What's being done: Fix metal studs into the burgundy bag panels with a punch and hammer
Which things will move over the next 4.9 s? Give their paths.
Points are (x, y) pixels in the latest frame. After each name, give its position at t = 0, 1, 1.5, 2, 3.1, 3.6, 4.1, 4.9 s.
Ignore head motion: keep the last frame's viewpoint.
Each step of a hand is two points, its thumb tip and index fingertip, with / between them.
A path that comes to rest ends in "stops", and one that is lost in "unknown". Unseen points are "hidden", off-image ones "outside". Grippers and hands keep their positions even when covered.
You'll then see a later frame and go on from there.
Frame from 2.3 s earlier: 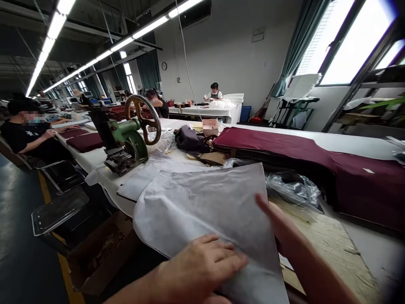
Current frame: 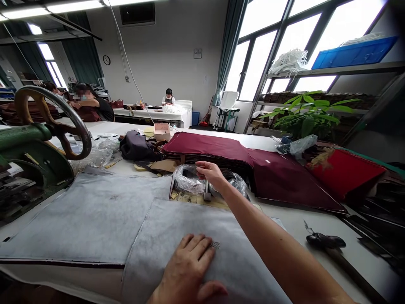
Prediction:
left hand: (229, 294)/(217, 249) (219, 275)/(215, 249) (218, 273)/(215, 249) (217, 273)/(215, 248) (216, 269)/(217, 251) unknown
right hand: (195, 169)/(195, 167) (220, 248)/(214, 245) (220, 249)/(212, 247) (221, 248)/(213, 246) (225, 233)/(218, 220) unknown

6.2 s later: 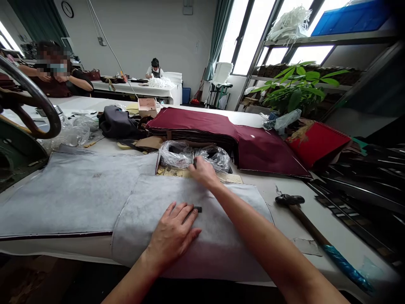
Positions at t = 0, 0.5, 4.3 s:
burgundy bag panel with grey backing: (196, 221) (196, 221) (286, 191)
steel punch: (195, 160) (206, 199) hidden
small black stud cover: (198, 209) hidden (257, 173)
left hand: (199, 229)/(200, 210) (198, 230)/(200, 211) (273, 123)/(250, 132)
right hand: (188, 163)/(191, 160) (201, 207)/(196, 202) unknown

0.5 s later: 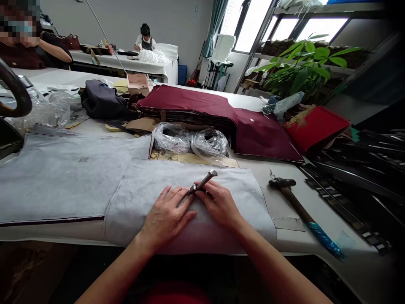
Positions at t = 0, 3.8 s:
burgundy bag panel with grey backing: (192, 203) (291, 174)
left hand: (194, 212)/(196, 195) (289, 95)/(258, 108)

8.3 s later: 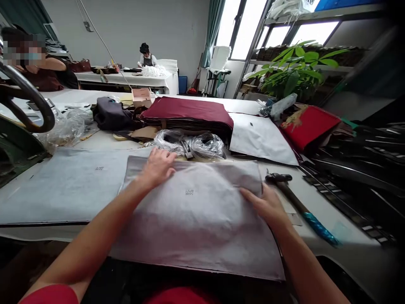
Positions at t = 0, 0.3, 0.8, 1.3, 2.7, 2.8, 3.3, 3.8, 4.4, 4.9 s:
burgundy bag panel with grey backing: (196, 215) (197, 213) (190, 204) stops
small silver metal plate: hidden hidden hidden (188, 181) (190, 190) (191, 193) (191, 193) (191, 193) hidden hidden
small black stud cover: hidden hidden hidden hidden hidden hidden hidden (197, 175) (188, 192) (190, 192)
left hand: (176, 170)/(177, 163) (198, 234)/(198, 194) (200, 229)/(196, 192) (195, 216)/(192, 196) (195, 216)/(192, 197) (195, 216)/(192, 197) (194, 215)/(193, 197) (194, 215)/(192, 197) (193, 215)/(191, 196) (197, 219)/(193, 195)
right hand: (243, 187)/(247, 181) (228, 169)/(228, 158) (169, 140)/(173, 139) (189, 180)/(189, 181) (198, 194)/(191, 186) (201, 176)/(196, 170) (209, 140)/(206, 143) (198, 177)/(193, 170) (193, 190)/(191, 191) (195, 186)/(191, 182)

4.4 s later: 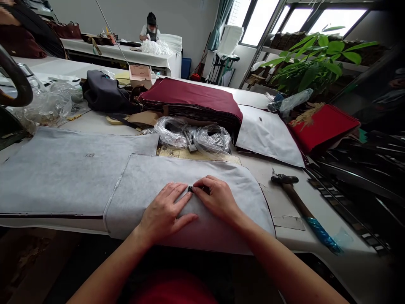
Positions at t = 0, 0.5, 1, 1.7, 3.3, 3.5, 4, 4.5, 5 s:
burgundy bag panel with grey backing: (190, 201) (190, 201) (190, 201) (190, 201) (190, 201) (190, 201) (190, 201) (195, 197) (272, 144)
hammer with blue-wrapped handle: (305, 211) (305, 211) (305, 211) (305, 211) hidden (272, 200) (313, 207) (326, 215) (326, 215)
steel punch: (190, 142) (190, 142) (193, 134) (197, 181) (196, 177) (197, 177) (188, 129) (193, 138) hidden
small black stud cover: (190, 189) (193, 190) (193, 190) (193, 190) (193, 190) (193, 190) (193, 190) (195, 191) (338, 103)
left hand: (195, 214)/(193, 193) (199, 219)/(196, 192) (200, 219)/(197, 193) (198, 218)/(196, 194) (194, 188)/(191, 190) (194, 189)/(192, 191) (196, 141)/(190, 144) (212, 170)/(210, 161) (323, 71)/(318, 79)
right hand: (195, 187)/(193, 188) (199, 182)/(193, 177) (197, 137)/(192, 142) (196, 189)/(189, 186) (356, 217)/(312, 199) (256, 202)/(250, 179) (306, 208)/(306, 196) (253, 198)/(256, 182) (395, 137)/(371, 122)

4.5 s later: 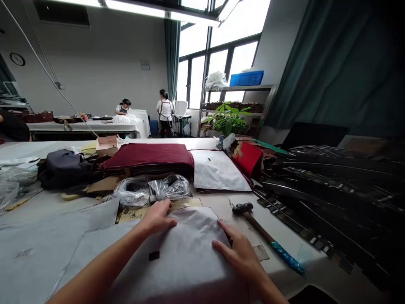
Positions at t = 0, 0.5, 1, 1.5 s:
burgundy bag panel with grey backing: (161, 262) (201, 187) (225, 152) (216, 169)
small black stud cover: (154, 255) (202, 164) hidden hidden
left hand: (174, 220)/(171, 211) (207, 140)/(207, 143) (203, 159)/(201, 159) (119, 272)/(131, 259)
right hand: (215, 240)/(216, 220) (256, 167)/(245, 159) (237, 174)/(226, 166) (207, 192)/(204, 185)

